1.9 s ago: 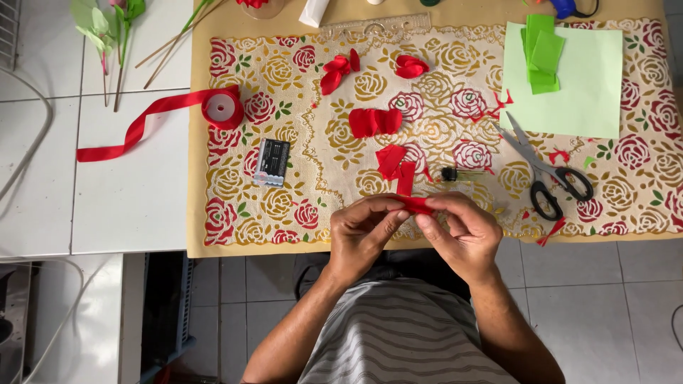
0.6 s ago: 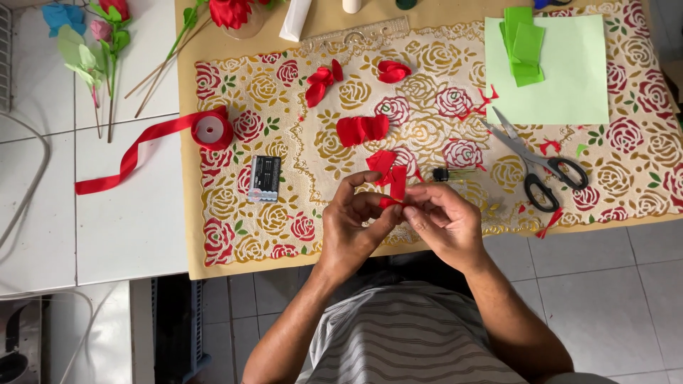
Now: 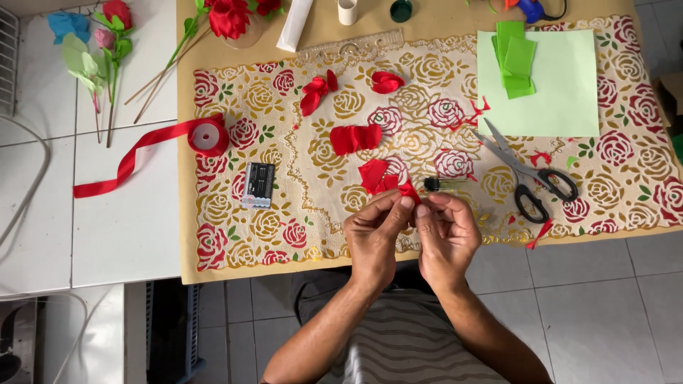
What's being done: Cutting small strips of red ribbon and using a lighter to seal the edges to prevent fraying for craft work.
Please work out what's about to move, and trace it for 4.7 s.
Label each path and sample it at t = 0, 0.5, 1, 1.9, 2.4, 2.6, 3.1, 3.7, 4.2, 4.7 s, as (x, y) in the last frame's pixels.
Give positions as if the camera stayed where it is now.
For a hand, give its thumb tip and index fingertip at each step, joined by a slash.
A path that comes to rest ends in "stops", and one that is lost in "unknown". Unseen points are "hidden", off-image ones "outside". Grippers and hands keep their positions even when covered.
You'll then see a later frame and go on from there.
red ribbon piece: (409, 194) (416, 199) (428, 216) (443, 205) (439, 195) (436, 192) (444, 177) (424, 162) (407, 141) (445, 78)
black-handled scissors: (522, 171) (522, 171) (522, 171) (522, 171) (522, 174) (528, 177) (518, 187) (484, 197) (580, 191) (590, 154)
pale green paper sheet: (538, 83) (538, 83) (538, 83) (538, 83) (538, 83) (538, 83) (489, 119) (440, 137) (442, 105) (489, 27)
left hand: (413, 200)/(409, 193) (417, 199)/(418, 199) (428, 212)/(426, 215) (446, 209)/(445, 210) (437, 200)/(438, 202) (432, 198)/(434, 198) (445, 180)/(444, 182) (423, 165)/(426, 167) (404, 152)/(402, 149) (444, 88)/(443, 87)
right hand: (424, 208)/(435, 196) (423, 211)/(437, 195) (426, 206)/(440, 184) (508, 179)/(510, 174) (528, 202)/(541, 179) (543, 207)/(552, 193) (498, 217)/(513, 207) (490, 236)/(511, 199) (568, 228)/(596, 211) (579, 174)/(596, 170)

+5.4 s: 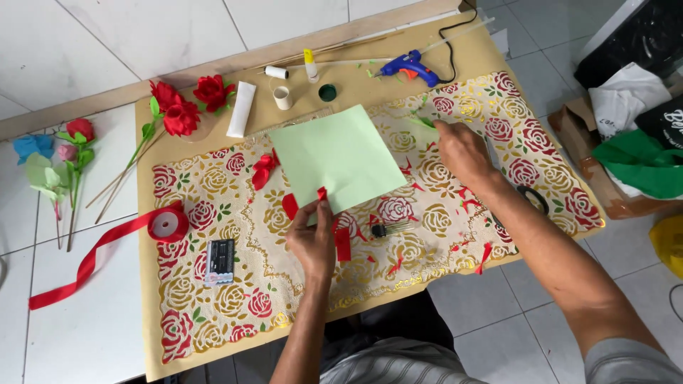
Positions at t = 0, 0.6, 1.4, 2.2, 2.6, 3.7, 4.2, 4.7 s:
red ribbon piece: (322, 195) (418, 147) (366, 215) (373, 215) (360, 215) (374, 226) (377, 229) (379, 233)
black-handled scissors: (506, 187) (506, 187) (499, 187) (520, 199) (392, 239) (389, 253) stops
pale green paper sheet: (337, 159) (419, 129) stops
left hand: (326, 204)/(325, 202) (417, 154)/(415, 153) (364, 221)/(366, 219) (371, 223)/(374, 219) (360, 220)/(360, 218) (374, 234)/(374, 232) (379, 237)/(379, 234) (382, 238)/(381, 236)
right hand: (440, 142)/(434, 124) (447, 129)/(447, 118) (499, 212)/(516, 190) (500, 248)/(518, 227) (379, 277)/(397, 258) (377, 289)/(394, 269) (375, 287)/(396, 268) (380, 285)/(404, 273)

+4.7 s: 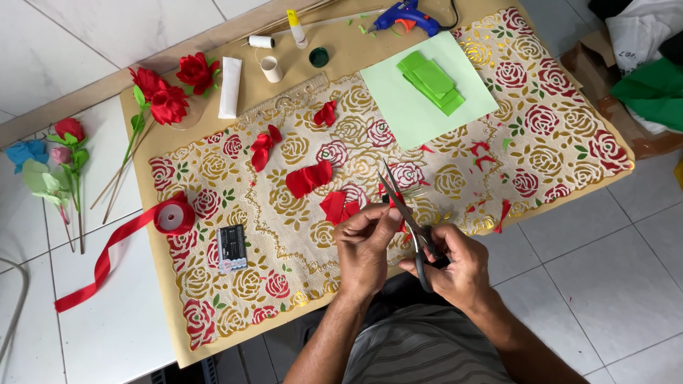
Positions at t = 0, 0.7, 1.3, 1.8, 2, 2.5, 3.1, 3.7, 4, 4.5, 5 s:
red ribbon piece: (396, 206) (403, 210) (407, 216) (412, 211) (431, 188) (475, 150) (389, 187) (394, 184) (361, 207) (343, 224) (326, 223)
black-handled scissors: (412, 226) (420, 232) (423, 233) (429, 228) (448, 212) (489, 178) (528, 129) (525, 134) stops
clear lighter with black top: (395, 198) (395, 198) (395, 198) (395, 198) (395, 198) (395, 198) (395, 198) (395, 198) (395, 198) (395, 198) (345, 162)
thin red ribbon scrap: (503, 214) (503, 214) (503, 214) (503, 214) (503, 214) (503, 214) (503, 214) (485, 203) (481, 148) stops
left hand: (399, 211)/(398, 209) (403, 219)/(403, 217) (407, 224)/(408, 223) (410, 220)/(409, 216) (433, 193)/(433, 189) (485, 154)/(483, 149) (391, 192)/(393, 191) (400, 188)/(400, 189) (366, 210)/(368, 214) (347, 225)/(350, 230) (328, 224)/(332, 227)
right hand: (401, 259)/(425, 244) (411, 271)/(440, 258) (417, 272)/(445, 261) (420, 262)/(441, 248) (437, 240)/(457, 231) (482, 196)/(490, 207) (537, 161)/(540, 144) (492, 204)/(487, 201) (439, 203)/(437, 191) (456, 202)/(456, 169) (366, 164)/(360, 157)

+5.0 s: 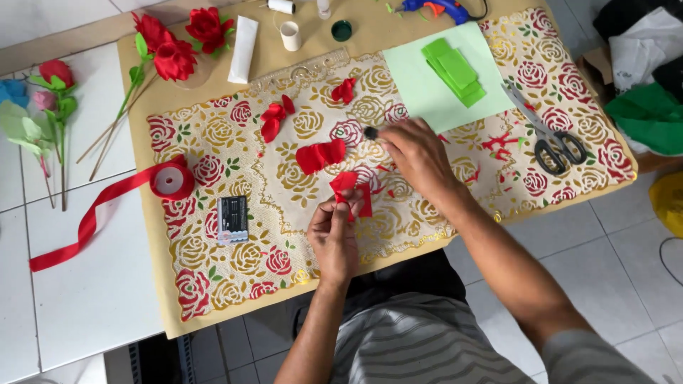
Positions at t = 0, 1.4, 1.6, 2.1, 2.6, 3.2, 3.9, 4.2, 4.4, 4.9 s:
red ribbon piece: (341, 199) (348, 200) (347, 204) (351, 201) (349, 204) (351, 203) (347, 208) (344, 215) stops
clear lighter with black top: (382, 134) (372, 123) stops
left hand: (343, 201)/(347, 205) (344, 201)/(354, 200) (346, 212)/(355, 210) (351, 208)/(357, 204) (352, 207)/(350, 198) (324, 205)/(342, 190) (335, 220)/(335, 210) (340, 228)/(336, 218) (340, 226)/(331, 217) (340, 220)/(324, 206)
right hand: (381, 146)/(377, 137) (372, 208)/(358, 191) (354, 206)/(344, 198) (381, 176)/(362, 186) (354, 192)/(345, 173) (362, 207)/(363, 184) (378, 218)/(368, 193) (350, 228)/(354, 216) (346, 223)/(355, 214) (355, 218)/(363, 210)

